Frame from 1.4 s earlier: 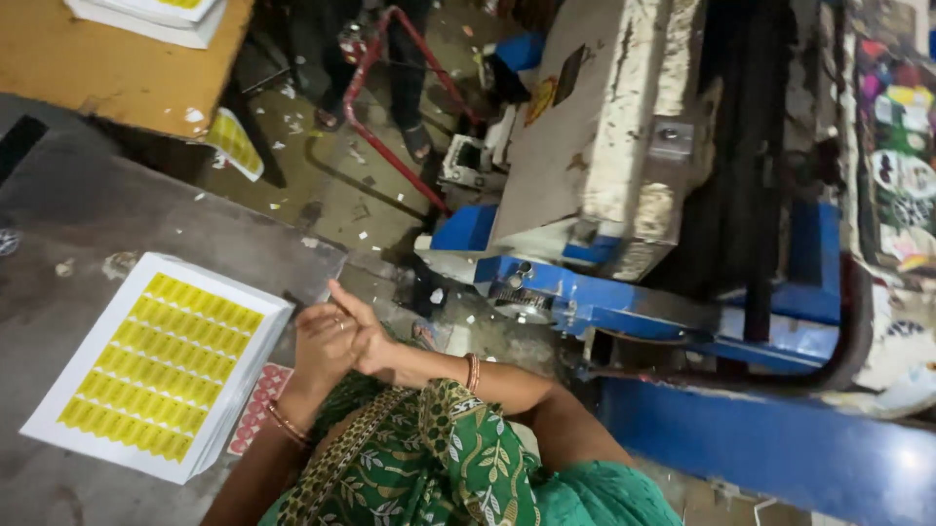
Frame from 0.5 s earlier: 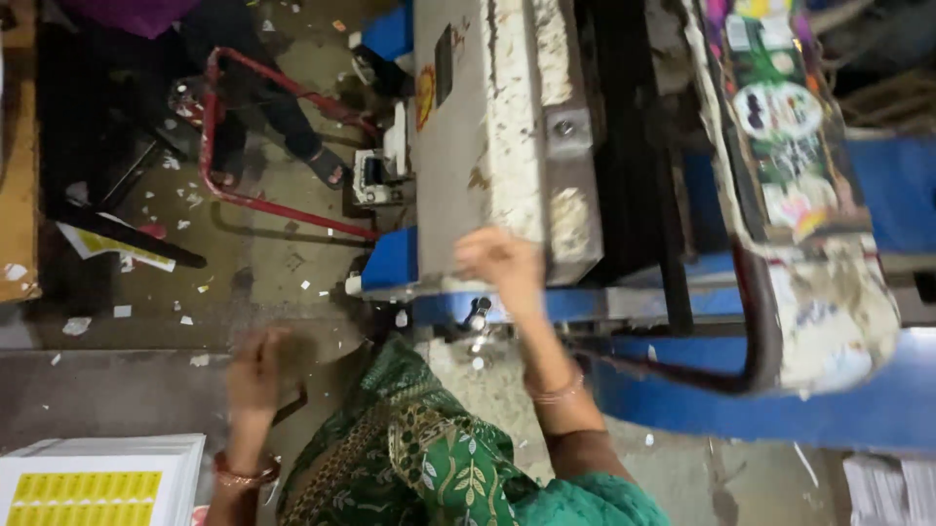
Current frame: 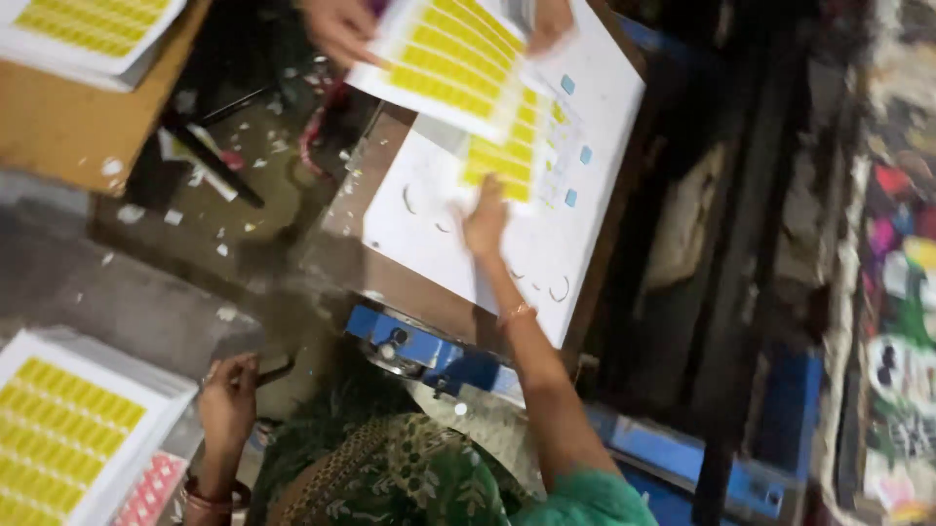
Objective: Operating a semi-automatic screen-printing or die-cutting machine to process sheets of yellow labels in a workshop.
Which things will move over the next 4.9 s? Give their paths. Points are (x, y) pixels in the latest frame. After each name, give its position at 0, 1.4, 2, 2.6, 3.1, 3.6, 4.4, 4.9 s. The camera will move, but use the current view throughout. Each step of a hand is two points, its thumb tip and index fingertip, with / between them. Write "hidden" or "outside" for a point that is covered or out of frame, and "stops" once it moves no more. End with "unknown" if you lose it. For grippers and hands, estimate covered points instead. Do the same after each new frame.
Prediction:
yellow label sheet: (505, 146) (106, 424) (32, 459) (32, 459) (32, 459) hidden hidden hidden
yellow label sheet: (453, 56) hidden hidden (310, 175) (80, 336) (73, 435) (61, 478) (61, 478)
yellow label sheet: (91, 18) (91, 18) (91, 18) (91, 18) (91, 18) hidden hidden (546, 149)
left hand: (251, 356)/(251, 347) outside (179, 361)/(158, 342) (209, 362)/(199, 343) (61, 422)/(34, 406) outside (25, 432)/outside (206, 358)/(184, 341)
right hand: (456, 204)/(488, 177) (187, 417)/(161, 369) (574, 281)/(561, 283) (337, 283)/(345, 233) outside/(33, 506) outside (424, 320)/(424, 321) (485, 211)/(518, 192)

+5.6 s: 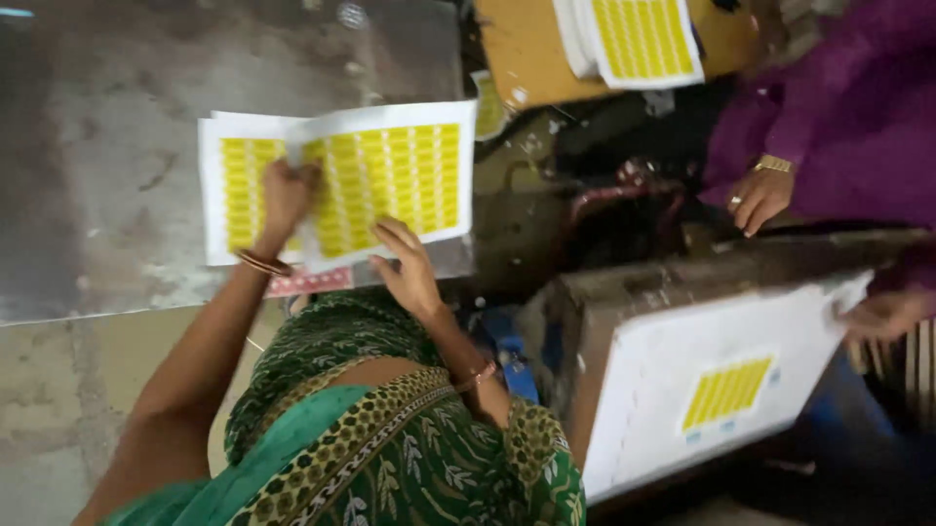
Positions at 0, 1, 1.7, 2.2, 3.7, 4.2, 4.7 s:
yellow label sheet: (388, 183) (297, 172) (265, 153) (265, 153) hidden hidden hidden
yellow label sheet: (727, 393) hidden (743, 370) (513, 175) (249, 157) stops
yellow label sheet: (643, 37) (643, 37) (643, 37) (643, 37) hidden (742, 372) (502, 182)
left hand: (317, 164)/(312, 174) (317, 142)/(311, 114) (452, 253)/(470, 234) (461, 268)/(462, 224) (412, 238)/(422, 208) (438, 253)/(450, 231) (442, 271)/(443, 235)
right hand: (370, 257)/(373, 222) (444, 287)/(454, 267) (722, 392)/(722, 391) (483, 241)/(492, 220) (565, 360)/(556, 358) (708, 388)/(718, 390) (474, 256)/(478, 234)

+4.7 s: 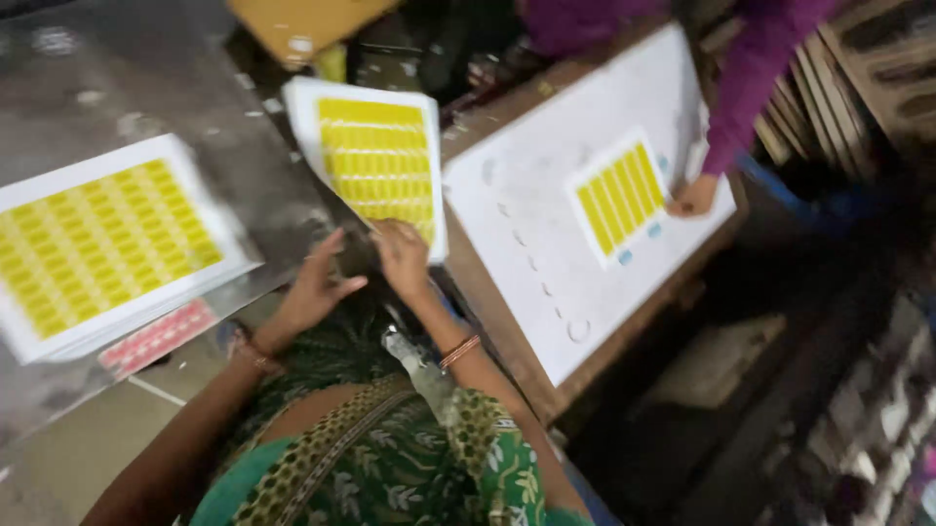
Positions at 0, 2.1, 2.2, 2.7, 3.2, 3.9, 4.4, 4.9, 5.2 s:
yellow label sheet: (374, 161) (136, 268) (136, 268) (136, 268) hidden hidden hidden hidden hidden
yellow label sheet: (620, 197) (606, 217) (493, 189) (283, 248) (213, 269) (149, 255) stops
left hand: (348, 272)/(335, 237) (324, 297)/(330, 269) (320, 298)/(320, 271) (186, 252)/(189, 252) (103, 236)/(78, 218) (259, 273)/(268, 255) (210, 240)/(234, 278) (273, 369)/(266, 352) (262, 284)/(251, 288)
right hand: (380, 244)/(372, 221) (531, 266)/(570, 252) (463, 294)/(493, 253) (220, 327)/(206, 286) (282, 307)/(289, 248) (223, 286)/(199, 263) (175, 364)/(183, 323) (181, 315)/(160, 319) (255, 252)/(206, 262)

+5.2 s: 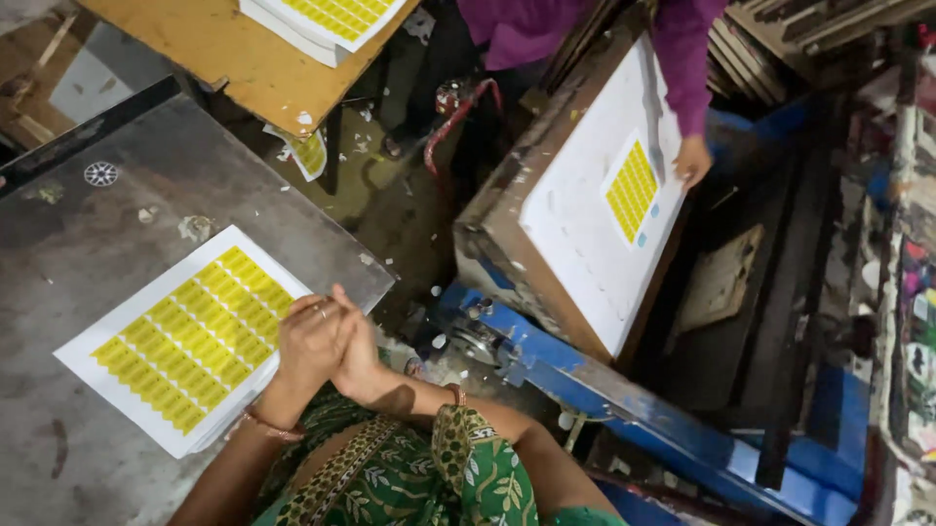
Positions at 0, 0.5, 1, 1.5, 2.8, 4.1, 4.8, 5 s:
yellow label sheet: (632, 191) (632, 191) (632, 191) (632, 191) (271, 355) (162, 388) stops
yellow label sheet: (336, 12) (336, 12) (336, 12) (336, 12) (336, 12) (336, 12) (346, 263) (270, 344)
left hand: (354, 315)/(343, 323) (397, 295)/(401, 289) (474, 292)/(493, 295) (470, 278)/(467, 280) (167, 370)/(139, 367) (395, 321)/(388, 302) (341, 337)/(327, 327) (201, 379)/(203, 390)
right hand: (342, 290)/(303, 311) (322, 386)/(300, 327) (425, 404)/(416, 356) (800, 304)/(775, 309) (357, 374)/(331, 331) (740, 266)/(732, 258) (362, 362)/(342, 339) (328, 394)/(310, 374)

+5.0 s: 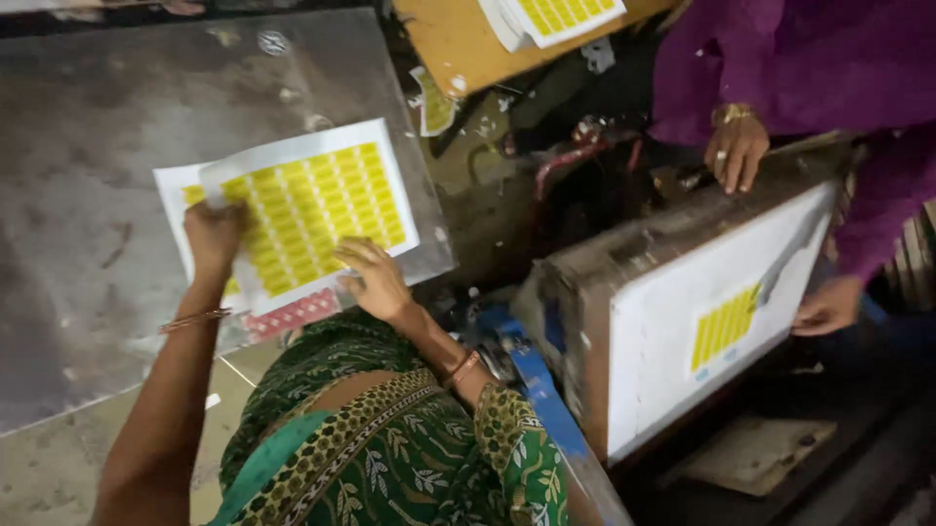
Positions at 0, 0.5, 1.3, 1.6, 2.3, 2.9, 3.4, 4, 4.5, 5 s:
yellow label sheet: (314, 215) (298, 218) (241, 209) (241, 209) (241, 209) hidden hidden hidden hidden hidden
yellow label sheet: (724, 326) hidden hidden (800, 368) (423, 201) (289, 216) (242, 220) (242, 220) (242, 220) hidden
yellow label sheet: (567, 12) (567, 12) (567, 12) (567, 12) (567, 12) (567, 12) (567, 12) (567, 12) (488, 207) (264, 241)
left hand: (244, 206)/(239, 217) (225, 175)/(220, 158) (429, 266)/(433, 234) (440, 286)/(456, 263) (353, 223)/(355, 221) (209, 172)/(196, 147) (316, 220)/(308, 192) (431, 277)/(434, 251) (440, 304)/(441, 273) (186, 208)/(184, 207)
right hand: (339, 281)/(334, 254) (374, 269)/(389, 227) (774, 507)/(767, 489) (749, 370)/(750, 371) (365, 267)/(364, 240) (363, 272)/(385, 220) (427, 311)/(431, 292) (812, 442)/(794, 428) (490, 294)/(494, 272) (307, 294)/(304, 260)

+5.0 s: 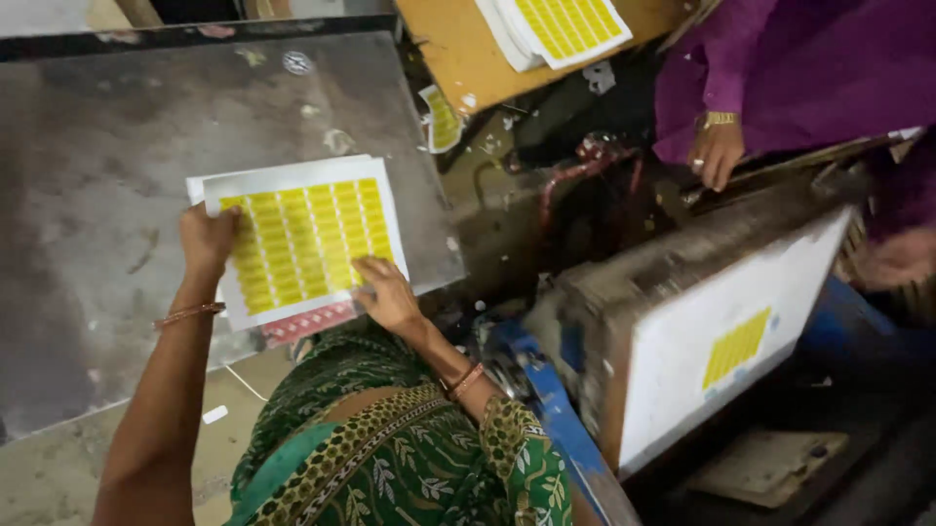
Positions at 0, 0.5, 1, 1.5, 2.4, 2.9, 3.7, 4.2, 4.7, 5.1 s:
yellow label sheet: (304, 243) (330, 232) (223, 223) (223, 223) (223, 223) hidden hidden hidden hidden hidden
yellow label sheet: (737, 348) (737, 348) (737, 348) (737, 348) (322, 243) (316, 251) (274, 248) (274, 248) (274, 248) hidden
yellow label sheet: (567, 23) (567, 23) (567, 23) (567, 23) (567, 23) hidden hidden (686, 282) (458, 258) (303, 288)
left hand: (240, 208)/(237, 208) (245, 182)/(248, 170) (414, 271)/(416, 242) (449, 283)/(453, 259) (247, 236)/(245, 247) (234, 203)/(226, 186) (429, 287)/(436, 259) (450, 297)/(457, 274) (402, 281)/(398, 266) (239, 245)/(220, 234)
right hand: (355, 292)/(353, 258) (397, 278)/(412, 240) (521, 343)/(520, 336) (769, 407)/(762, 402) (341, 314)/(334, 286) (390, 300)/(408, 254) (806, 521)/(766, 505) (617, 310)/(661, 306) (393, 315)/(394, 286) (352, 343)/(360, 304)

